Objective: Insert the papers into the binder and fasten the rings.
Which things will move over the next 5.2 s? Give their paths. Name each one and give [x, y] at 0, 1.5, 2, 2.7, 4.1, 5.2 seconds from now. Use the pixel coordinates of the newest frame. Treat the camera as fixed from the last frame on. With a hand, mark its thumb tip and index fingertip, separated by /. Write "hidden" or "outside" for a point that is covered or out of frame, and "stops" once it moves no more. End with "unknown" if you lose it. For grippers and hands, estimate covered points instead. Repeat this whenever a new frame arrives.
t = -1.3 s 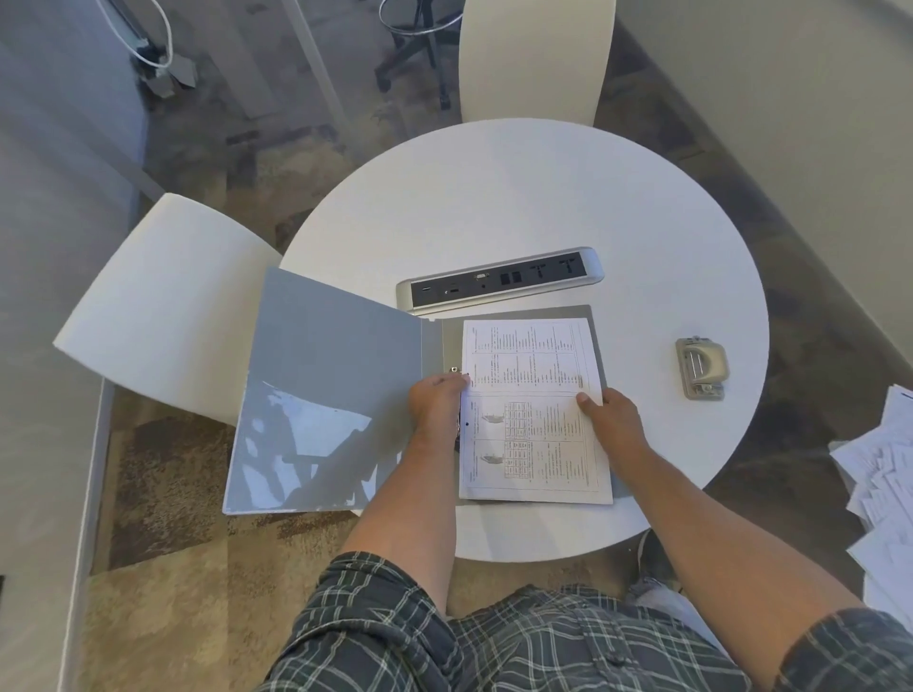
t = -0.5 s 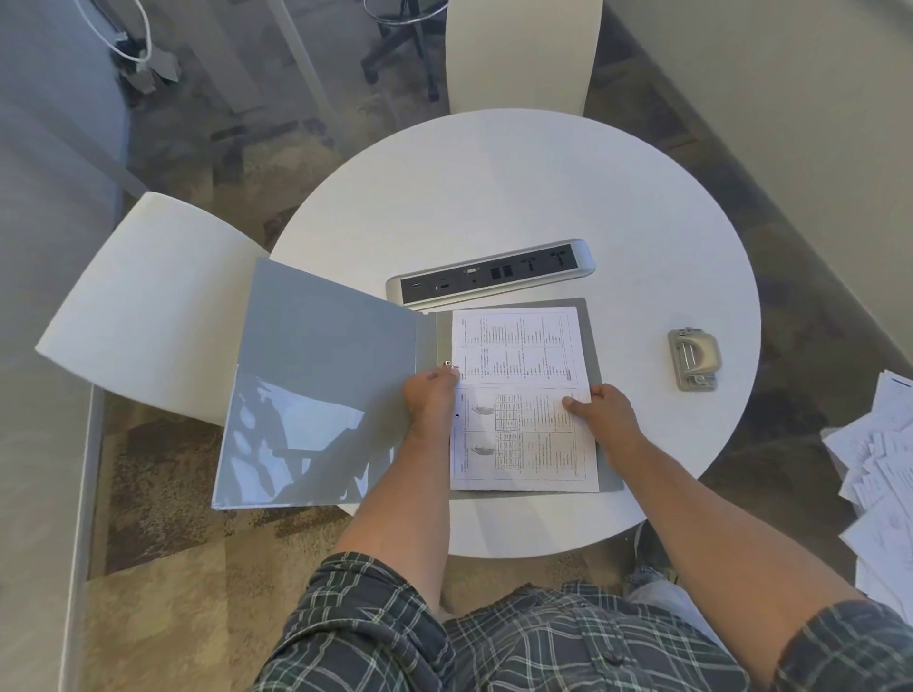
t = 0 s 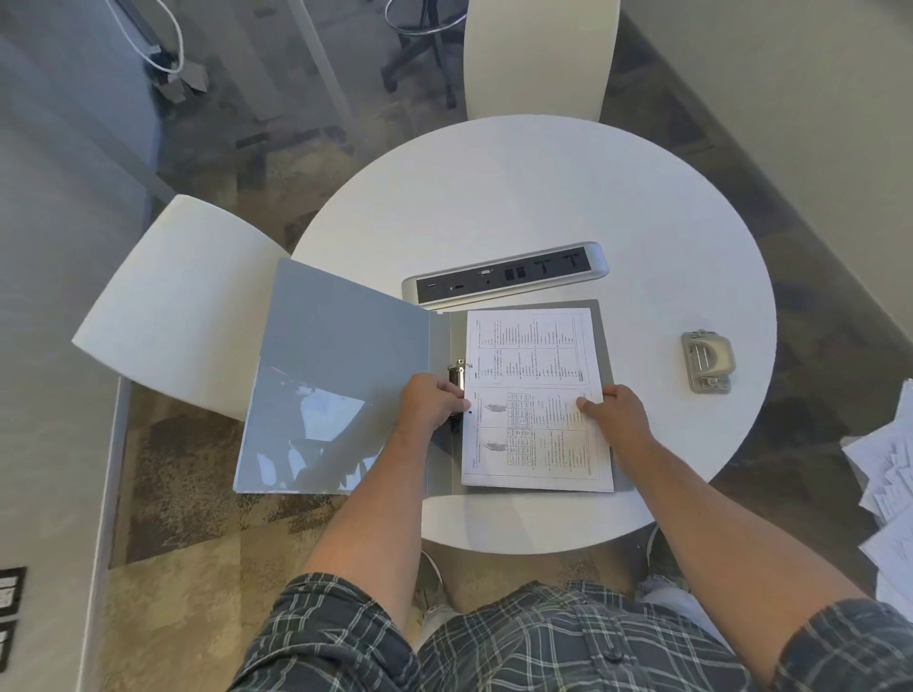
left hand: [469, 407]/[461, 400] [474, 417]/[462, 415] [476, 415]/[473, 416] [464, 416]/[458, 424] [489, 421]/[458, 435] [458, 432]/[460, 433]
right hand: [580, 400]/[593, 395] [585, 409]/[605, 390] [592, 404]/[615, 373] [499, 462]/[479, 415] [483, 468]/[477, 408] [473, 472]/[473, 408]

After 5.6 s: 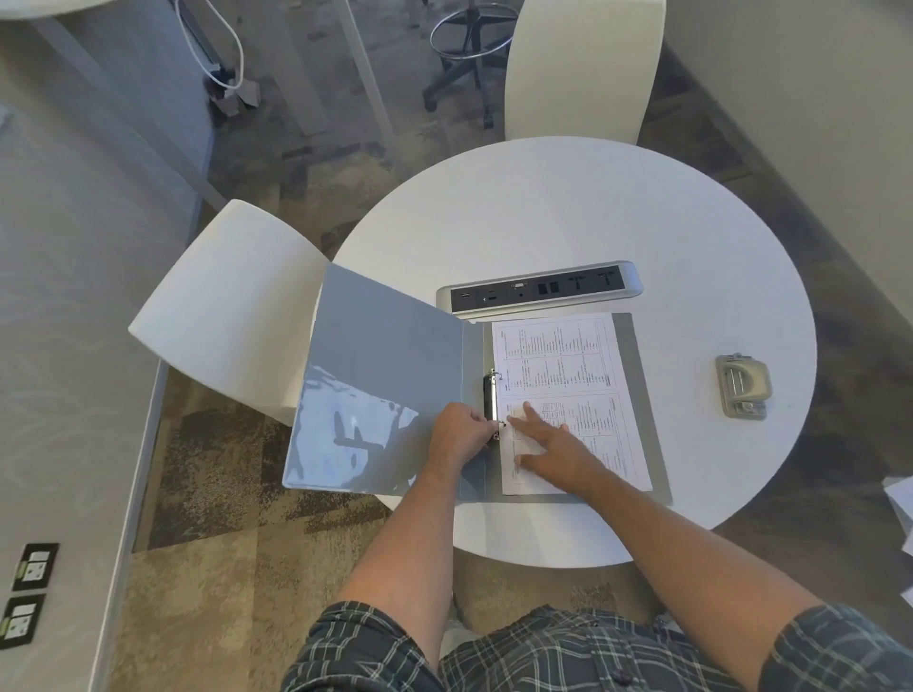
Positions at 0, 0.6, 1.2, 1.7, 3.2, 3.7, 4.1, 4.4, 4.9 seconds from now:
stack of printed papers: [565, 402] [563, 402] [549, 404] [501, 394] [440, 403] [457, 399] [506, 387] [547, 396] [563, 402]
left hand: [496, 426]/[489, 439] [500, 428]/[489, 452] [502, 421]/[477, 415] [519, 356]/[487, 382] [391, 401]/[398, 400] [445, 370]/[442, 376] [514, 371]/[513, 371] [561, 386]/[559, 398] [509, 418]/[495, 419]
right hand: [514, 459]/[509, 415] [583, 439]/[635, 427] [577, 412]/[592, 408] [494, 406]/[504, 419] [470, 464]/[481, 425] [464, 444]/[482, 425] [526, 389]/[516, 381] [564, 406]/[552, 392] [615, 413]/[619, 413]

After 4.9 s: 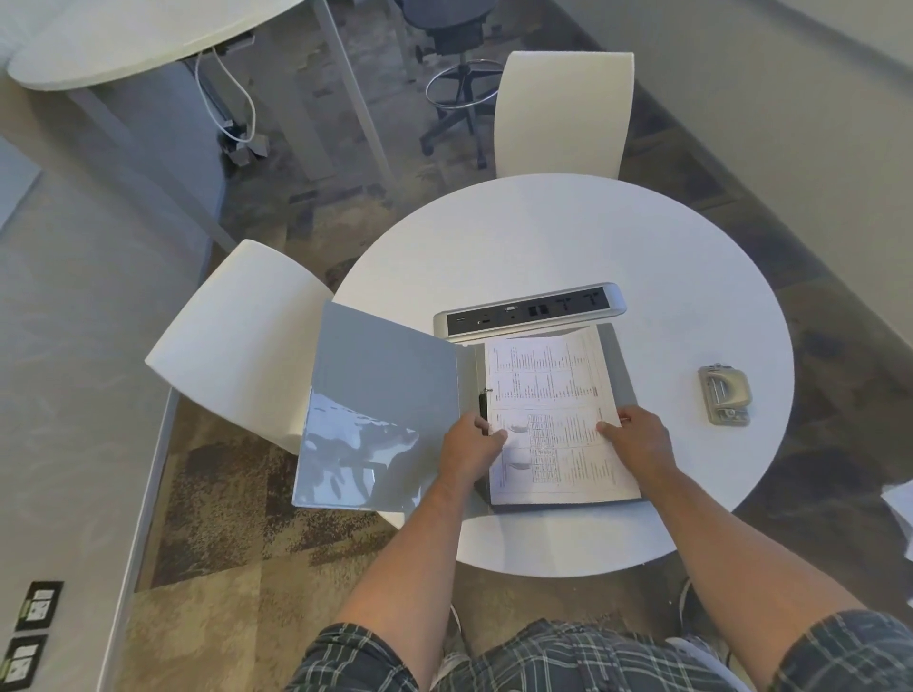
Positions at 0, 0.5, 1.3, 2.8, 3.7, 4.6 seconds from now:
right hand: [604, 424]/[609, 423] [606, 418]/[615, 397] [528, 484]/[518, 428] [533, 490]/[513, 439] [534, 493]/[512, 441] [532, 493]/[510, 433]

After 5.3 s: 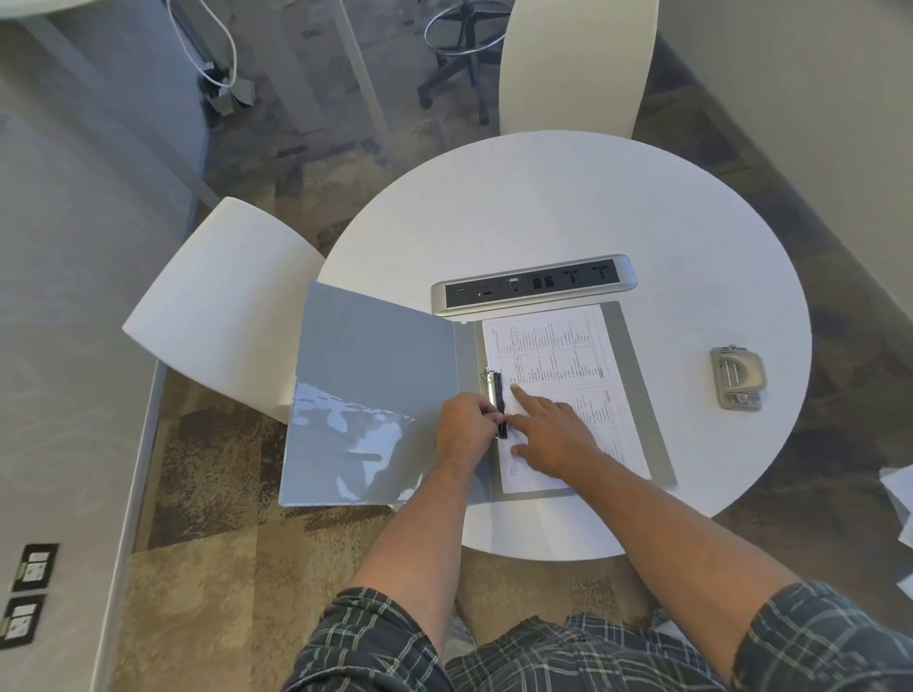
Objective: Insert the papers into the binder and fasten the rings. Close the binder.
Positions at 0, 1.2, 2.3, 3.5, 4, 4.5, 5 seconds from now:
grey ring binder: [471, 404] [471, 407] [469, 410] [474, 422] [513, 416] [574, 397] [575, 404]
left hand: [501, 415]/[501, 422] [503, 420]/[491, 427] [499, 423]/[500, 427] [342, 304]/[325, 297] [459, 275]/[463, 339] [556, 429]/[524, 377] [544, 515]/[538, 409]
right hand: [510, 443]/[503, 411] [518, 416]/[511, 380] [496, 433]/[515, 384] [532, 452]/[503, 406] [528, 405]/[520, 396] [629, 347]/[622, 365] [626, 425]/[651, 411]

